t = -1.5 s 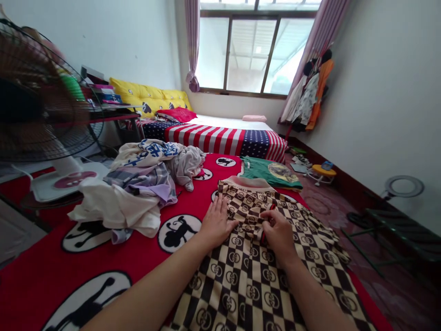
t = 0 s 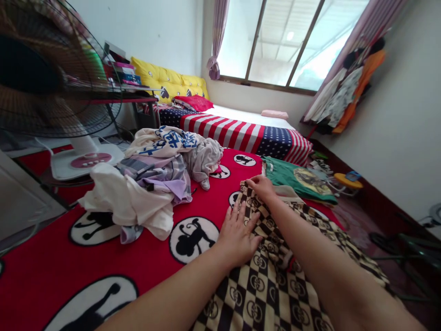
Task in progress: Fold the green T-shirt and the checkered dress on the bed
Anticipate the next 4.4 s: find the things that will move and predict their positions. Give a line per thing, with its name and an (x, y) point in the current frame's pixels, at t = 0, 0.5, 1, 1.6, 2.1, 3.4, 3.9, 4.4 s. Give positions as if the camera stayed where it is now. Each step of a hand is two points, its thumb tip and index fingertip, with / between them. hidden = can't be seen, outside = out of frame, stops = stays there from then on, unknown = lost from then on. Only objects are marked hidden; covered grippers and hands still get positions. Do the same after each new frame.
brown checkered and red dress: (276, 267) (278, 278) (278, 290) (294, 300) (283, 292) outside outside (271, 294)
left hand: (264, 236)/(260, 212) (263, 236)/(259, 212) (264, 237)/(259, 212) (271, 241)/(274, 233) (271, 246)/(272, 241) (300, 271)/(310, 253) (316, 258)/(317, 260) (258, 215)/(269, 218)
right hand: (248, 178)/(250, 180) (292, 225)/(298, 228) (288, 240)/(287, 219) (392, 277)/(375, 265) (388, 277)/(385, 289) outside outside outside

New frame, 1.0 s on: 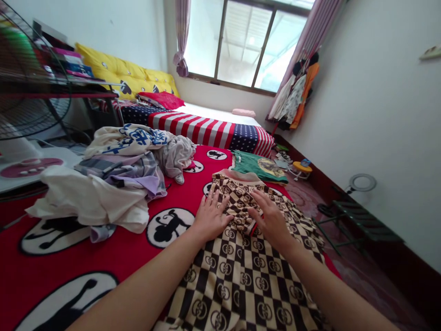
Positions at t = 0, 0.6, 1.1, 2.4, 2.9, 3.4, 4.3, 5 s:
brown checkered and red dress: (245, 253) (257, 258) (251, 256) (253, 278) (254, 276) (236, 253) (240, 246) (242, 247)
left hand: (233, 216)/(229, 197) (237, 216)/(240, 211) (238, 221)/(240, 218) (258, 232)/(265, 219) (270, 222)/(271, 224) (228, 199)/(236, 200) (247, 212)/(250, 210) (240, 207)/(240, 211)
right hand: (250, 213)/(249, 198) (317, 225)/(309, 221) (317, 227)/(316, 236) outside outside outside/(252, 329) (275, 193)/(277, 195) (270, 191)/(271, 190)

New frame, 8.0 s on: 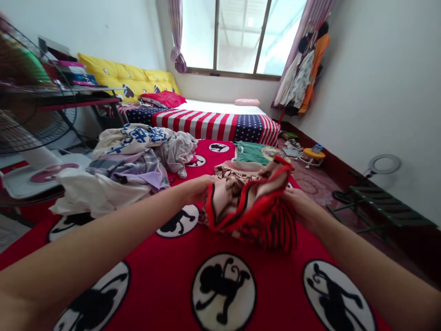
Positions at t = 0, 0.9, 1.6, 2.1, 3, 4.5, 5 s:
brown checkered and red dress: (249, 204) (239, 249) (237, 247) (240, 242) (241, 249) stops
left hand: (227, 191)/(226, 195) (189, 251)/(196, 235) (202, 201)/(201, 196) (200, 185)/(202, 184) (235, 202)/(242, 198) (233, 190)/(236, 185) (230, 191)/(234, 185)

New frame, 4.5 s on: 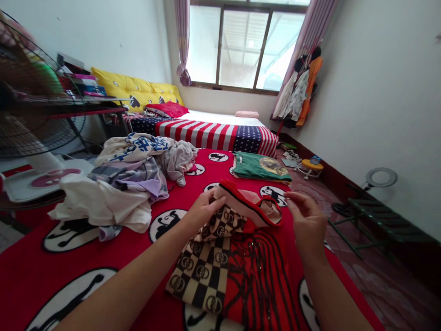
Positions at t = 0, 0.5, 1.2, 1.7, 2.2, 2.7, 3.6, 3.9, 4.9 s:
left hand: (229, 199)/(233, 194) (227, 200)/(231, 193) (243, 217)/(246, 220) (240, 222)/(249, 197) (248, 234)/(245, 193) (216, 202)/(209, 194) (208, 185)/(214, 184) (211, 192)/(203, 182) (208, 194)/(207, 185)
right hand: (285, 201)/(284, 195) (273, 208)/(275, 208) (262, 213)/(260, 209) (265, 218)/(256, 202) (257, 223)/(252, 215) (271, 207)/(278, 199) (280, 200)/(278, 196) (274, 206)/(278, 199) (271, 203)/(272, 193)

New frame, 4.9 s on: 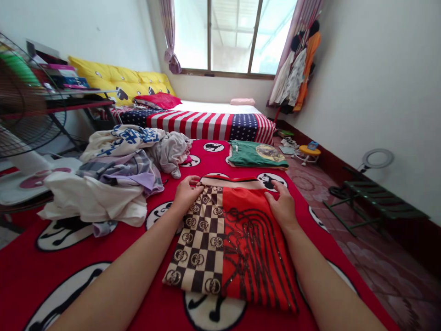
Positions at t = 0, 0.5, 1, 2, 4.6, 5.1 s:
brown checkered and red dress: (231, 241) (234, 241) (234, 243) (237, 228) (295, 186) (267, 161)
left hand: (204, 183)/(203, 176) (231, 209)/(227, 187) (228, 208)/(231, 193) (200, 252)/(212, 254) (255, 204)/(252, 192) (246, 203)/(246, 197)
right hand: (268, 189)/(269, 179) (250, 198)/(253, 186) (244, 204)/(241, 190) (228, 286)/(220, 248) unknown

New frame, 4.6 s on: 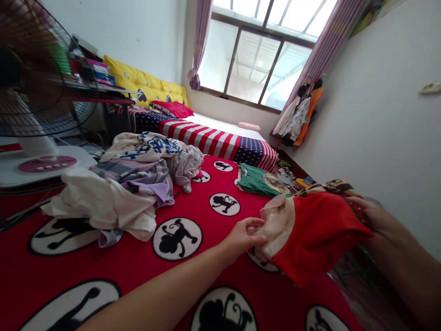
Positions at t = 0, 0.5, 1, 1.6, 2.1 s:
brown checkered and red dress: (314, 230) (278, 193) (264, 179) (266, 178) hidden
green printed T-shirt: (262, 182) (262, 182) (262, 182) (252, 185) hidden
left hand: (272, 240)/(265, 224) (260, 235)/(256, 227) (263, 235)/(259, 232) (259, 246)/(264, 240) (259, 247)/(267, 243)

